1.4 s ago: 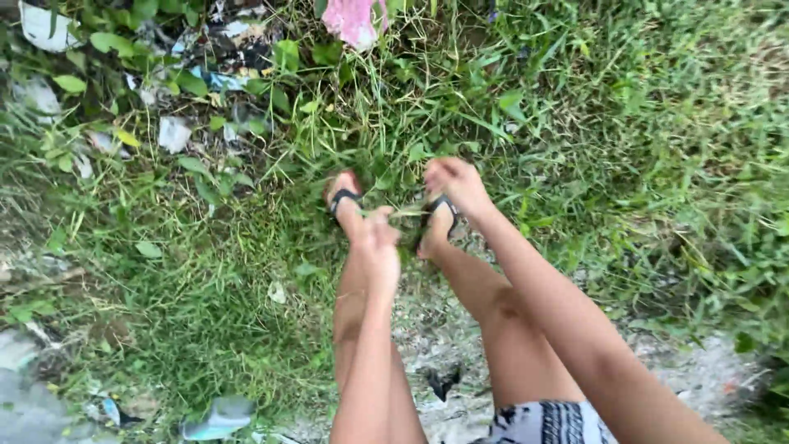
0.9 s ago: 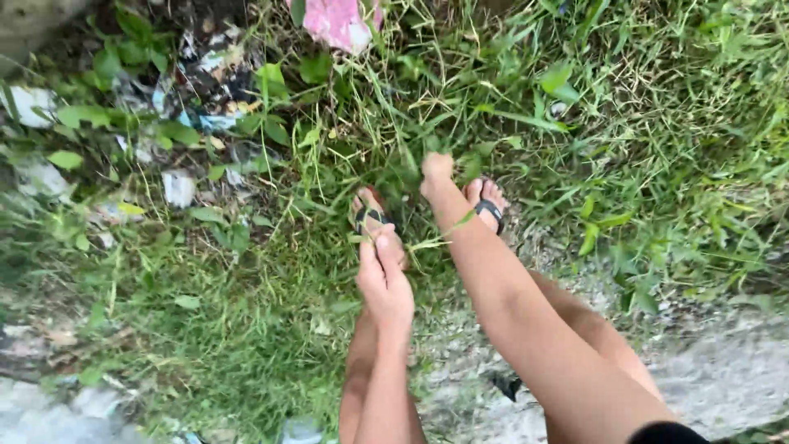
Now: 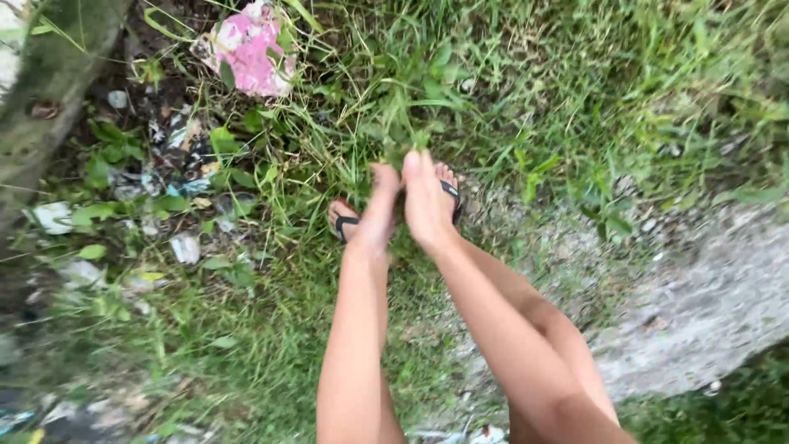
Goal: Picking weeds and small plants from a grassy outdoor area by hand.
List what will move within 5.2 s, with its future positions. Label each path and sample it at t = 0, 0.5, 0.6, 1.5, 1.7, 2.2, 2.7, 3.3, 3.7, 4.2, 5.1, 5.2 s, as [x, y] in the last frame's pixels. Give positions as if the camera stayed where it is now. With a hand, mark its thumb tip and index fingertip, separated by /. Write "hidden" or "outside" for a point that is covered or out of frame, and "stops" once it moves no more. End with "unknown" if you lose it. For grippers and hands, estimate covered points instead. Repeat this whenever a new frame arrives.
bunch of green weeds: [401, 138] [441, 142] [442, 140] [573, 179] [635, 179] [649, 153] [644, 145] [618, 136] outside outside outside outside
left hand: [379, 163]/[405, 170] [450, 164]/[456, 166] [449, 160]/[453, 164] [554, 201]/[539, 207] [623, 215]/[594, 199] [645, 182]/[611, 177] [615, 205]/[631, 152] [604, 161]/[616, 132] outside outside outside outside
right hand: [415, 158]/[425, 148] [495, 148]/[510, 137] [498, 168]/[512, 156] [594, 207]/[571, 210] [658, 224]/[625, 198] [681, 251]/[666, 245] [614, 199]/[617, 204] [660, 222]/[643, 217] outside outside outside outside

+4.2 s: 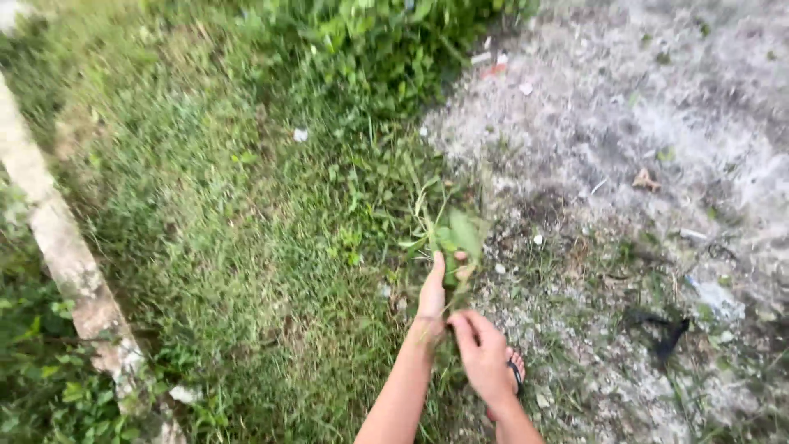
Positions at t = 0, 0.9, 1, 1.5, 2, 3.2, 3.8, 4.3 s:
bunch of green weeds: [452, 247] outside outside outside outside outside outside outside
left hand: [442, 251]/[463, 258] outside outside outside outside outside outside outside
right hand: [456, 320]/[451, 320] outside outside outside outside outside outside outside

